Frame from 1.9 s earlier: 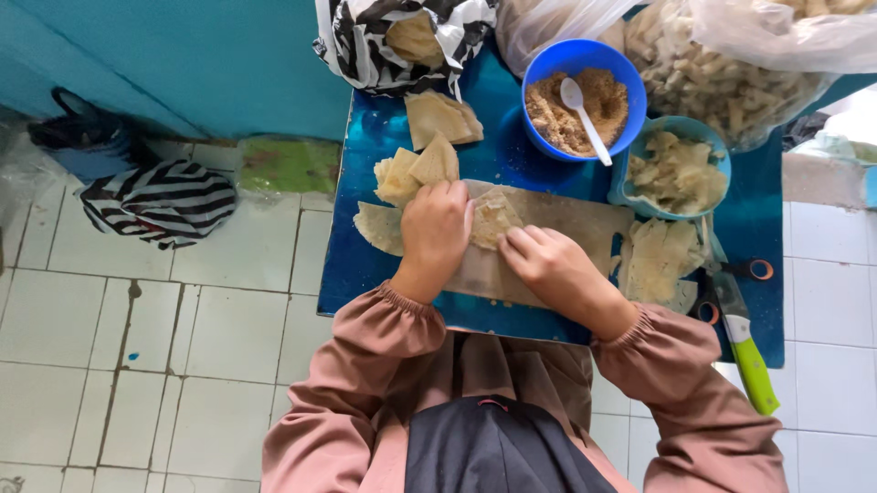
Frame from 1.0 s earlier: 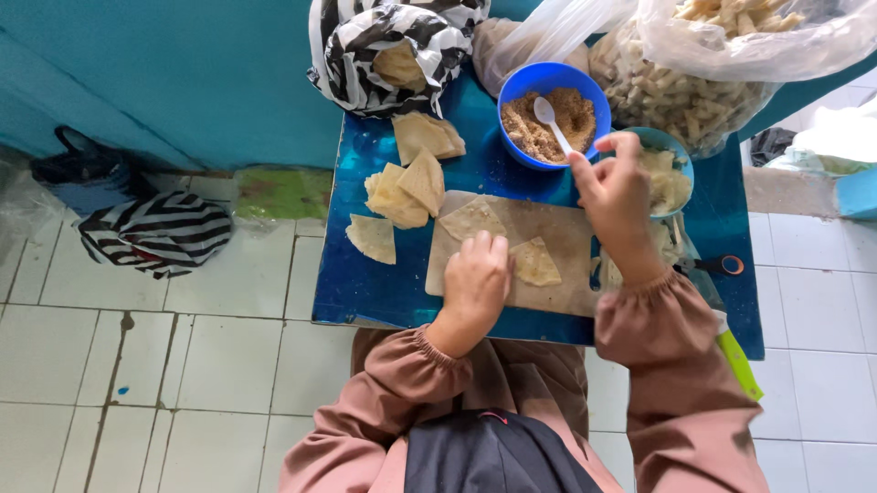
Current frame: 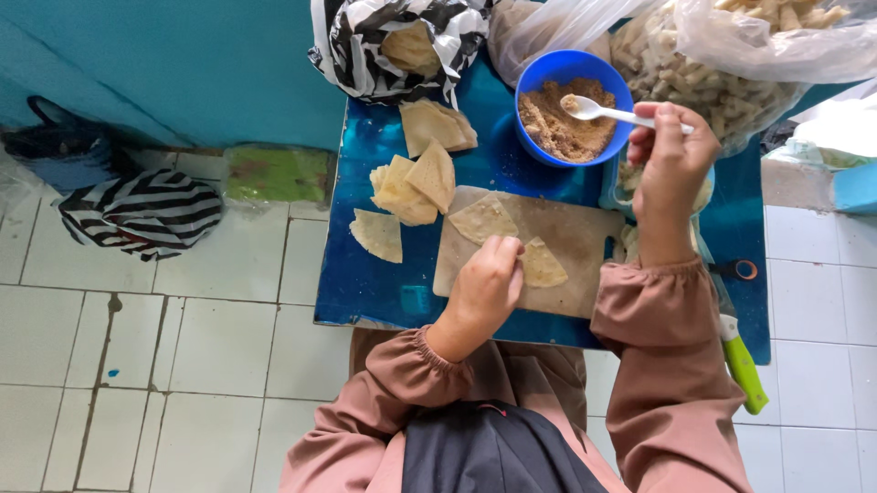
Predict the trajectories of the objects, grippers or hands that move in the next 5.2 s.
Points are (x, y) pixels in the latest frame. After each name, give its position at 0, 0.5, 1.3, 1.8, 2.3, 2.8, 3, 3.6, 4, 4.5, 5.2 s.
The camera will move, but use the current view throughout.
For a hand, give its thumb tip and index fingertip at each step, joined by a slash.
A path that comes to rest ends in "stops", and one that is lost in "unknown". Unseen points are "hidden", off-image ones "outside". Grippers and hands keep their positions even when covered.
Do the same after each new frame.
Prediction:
white plastic spoon: (619, 115) (590, 280) (609, 147) (586, 99) stops
thin triangular pastry wrapper: (541, 264) (529, 270) (533, 269) (527, 268) (524, 266) (525, 265) (525, 263) (531, 263) (526, 261) (525, 256) (531, 260)
left hand: (518, 264)/(519, 251) (506, 271)/(506, 252) (516, 267)/(517, 249) (515, 273)/(512, 258) (516, 274)/(513, 258) (511, 282)/(521, 269) (508, 290)/(516, 274) (525, 273)/(520, 265) (516, 280)/(512, 271) (518, 264)/(515, 259) (519, 277)/(518, 271)
right hand: (669, 104)/(644, 109) (633, 286)/(608, 278) (618, 165)/(620, 156) (547, 280)/(558, 280) (548, 276)/(552, 259) (534, 277)/(536, 271) (538, 297)/(533, 280) (536, 273)/(542, 272) (535, 281)/(535, 272) (532, 275)/(533, 266) (543, 275)/(541, 268)

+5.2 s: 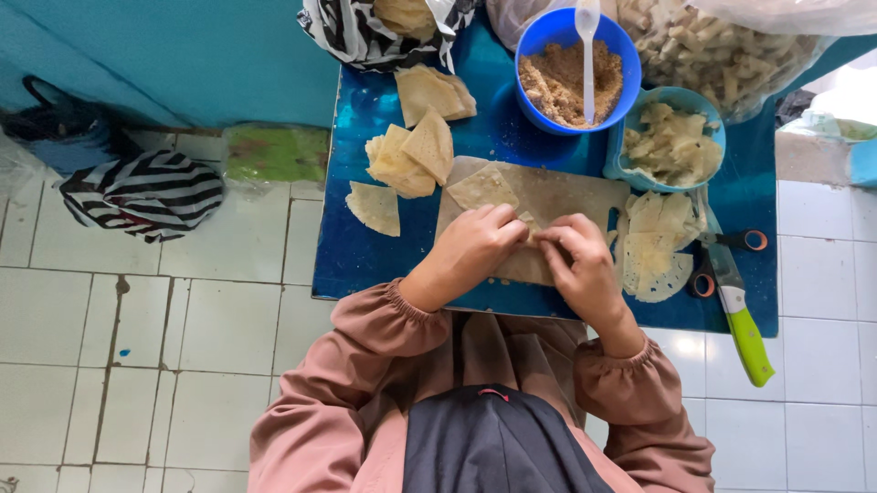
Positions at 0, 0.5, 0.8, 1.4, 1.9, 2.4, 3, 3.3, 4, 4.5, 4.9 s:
white plastic spoon: (588, 59) (588, 59) (588, 59) (588, 59) (588, 59) (588, 59) (588, 59) (588, 59) (588, 59) (621, 70) (610, 60)
thin triangular pastry wrapper: (532, 230) (530, 231) (531, 234) (526, 239) (524, 222) (656, 140) hidden hidden hidden hidden hidden
thin triangular pastry wrapper: (482, 189) (482, 189) (482, 189) (482, 189) (482, 189) (490, 186) (490, 186) (496, 189) (524, 222) (520, 220) (518, 218)
left hand: (518, 245)/(517, 239) (523, 240)/(513, 232) (523, 230)/(517, 229) (516, 243)/(519, 233) (503, 238)/(515, 203) (475, 191)/(464, 173) (471, 191)/(461, 185) (478, 191)/(469, 181) (504, 214)/(500, 211) (499, 219)/(504, 197) (497, 218)/(501, 195)
right hand: (543, 244)/(540, 236) (538, 237)/(542, 234) (533, 252)/(537, 242) (536, 244)/(540, 234) (542, 246)/(534, 217) (638, 120)/(646, 127) (530, 223)/(512, 193) (523, 214)/(515, 200) (580, 80)/(601, 86) (645, 56)/(646, 45) (632, 22)/(620, 34)

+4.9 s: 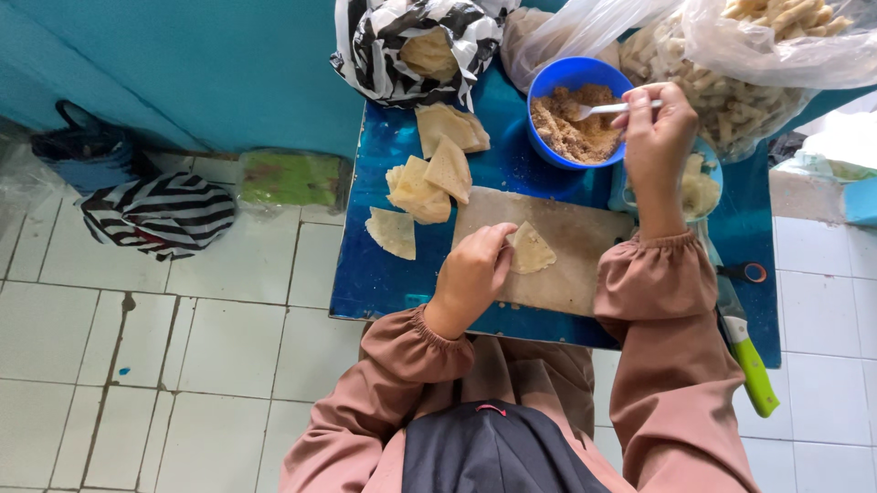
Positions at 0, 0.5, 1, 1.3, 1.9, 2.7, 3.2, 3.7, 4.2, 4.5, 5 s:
white plastic spoon: (614, 108) (617, 115) (642, 121) (621, 192) (568, 275) (636, 134) (585, 274) (569, 272) (643, 133) (600, 134) (600, 134)
right hand: (634, 77)/(623, 86) (639, 89)/(628, 97) (688, 103)/(668, 110) (680, 199)/(663, 194) (597, 297)/(593, 282) (671, 144)/(659, 130) (640, 287)/(623, 276) (612, 283)/(600, 271) (683, 141)/(671, 133) (641, 126)/(652, 107) (547, 257)/(554, 254)

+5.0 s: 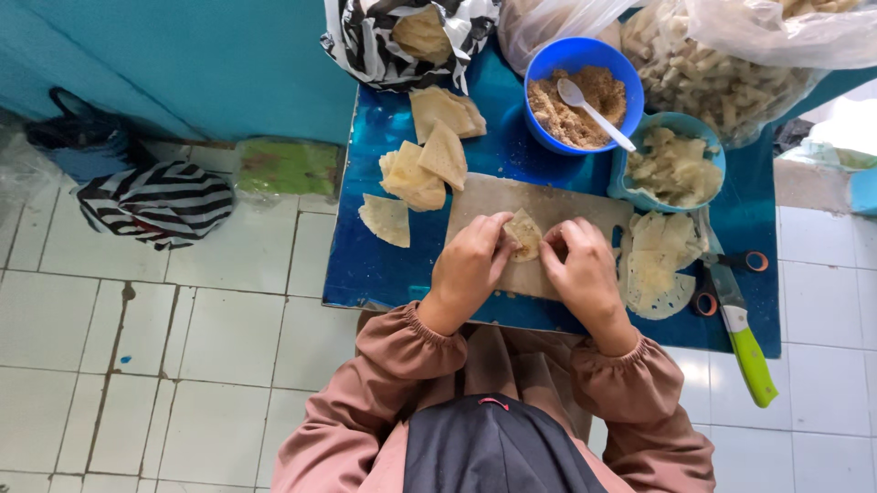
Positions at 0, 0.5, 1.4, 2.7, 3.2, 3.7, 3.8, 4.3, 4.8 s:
thin triangular pastry wrapper: (522, 236) (519, 231) (522, 230) (525, 225) (522, 225) (526, 225) (527, 223) (537, 202) (548, 179)
left hand: (511, 244)/(510, 215) (512, 247)/(511, 214) (508, 253)/(512, 247) (515, 229)/(515, 221) (506, 227)/(501, 222) (517, 235)/(525, 218) (514, 230)/(522, 218) (507, 230)/(517, 195) (464, 245)/(466, 210)
right hand: (542, 244)/(550, 241) (529, 240)/(535, 230) (530, 249)/(534, 245) (525, 242)/(529, 231) (526, 236)/(530, 223) (525, 233)/(530, 223) (528, 228)/(532, 218) (534, 228)/(528, 207) (557, 190)/(559, 183)

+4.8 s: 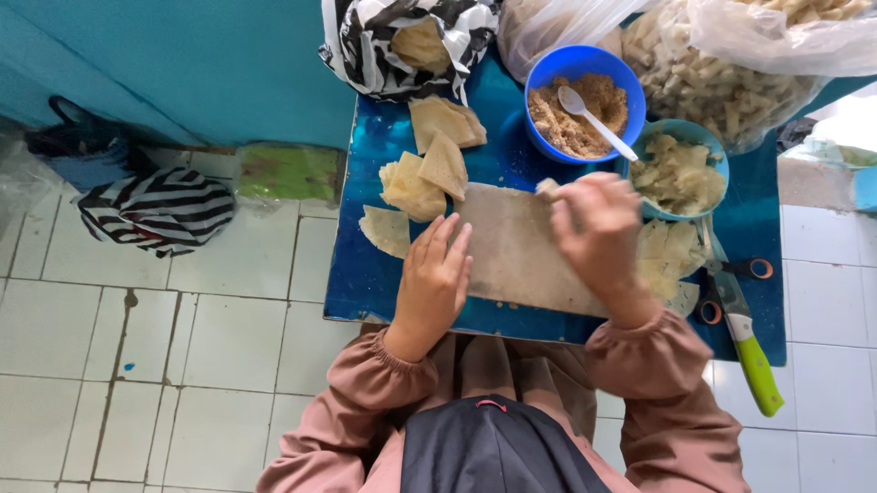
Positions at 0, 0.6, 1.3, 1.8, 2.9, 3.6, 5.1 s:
folded stack of pastry wrappers: (444, 164) (444, 164) (450, 161) (451, 152) (466, 189) (475, 206) (566, 253)
left hand: (466, 257)/(467, 222) (459, 256)/(458, 236) (443, 209)/(452, 175) (449, 164)/(454, 140) (464, 180)/(455, 184) (476, 197)/(464, 203) (546, 274)/(544, 252)
right hand: (558, 202)/(561, 195) (734, 100)/(719, 103) (560, 266)/(557, 253) (561, 269)/(558, 256) (557, 268)/(552, 260) (559, 270)/(554, 262) (576, 257)/(580, 242)

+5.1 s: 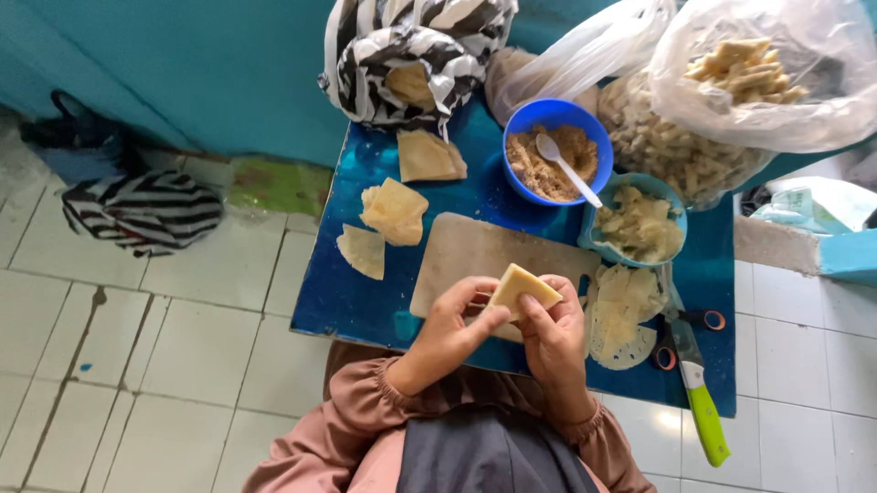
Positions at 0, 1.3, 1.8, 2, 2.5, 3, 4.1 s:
folded stack of pastry wrappers: (522, 292) (376, 260) stops
thin translucent pastry wrapper: hidden (501, 294) (463, 293) (458, 286) (443, 281) (457, 261) (459, 273)
left hand: (500, 310)/(501, 288) (388, 266)/(368, 240) (441, 293)/(448, 291) (412, 278)/(427, 282) (427, 280)/(425, 275) (438, 262)/(434, 244) (445, 277)/(443, 263)
right hand: (531, 296)/(537, 282) (526, 288)/(525, 285) (491, 291)/(488, 288) (515, 273)/(507, 268) (436, 323)/(426, 307) (475, 265)/(473, 262) (476, 271)/(477, 268)

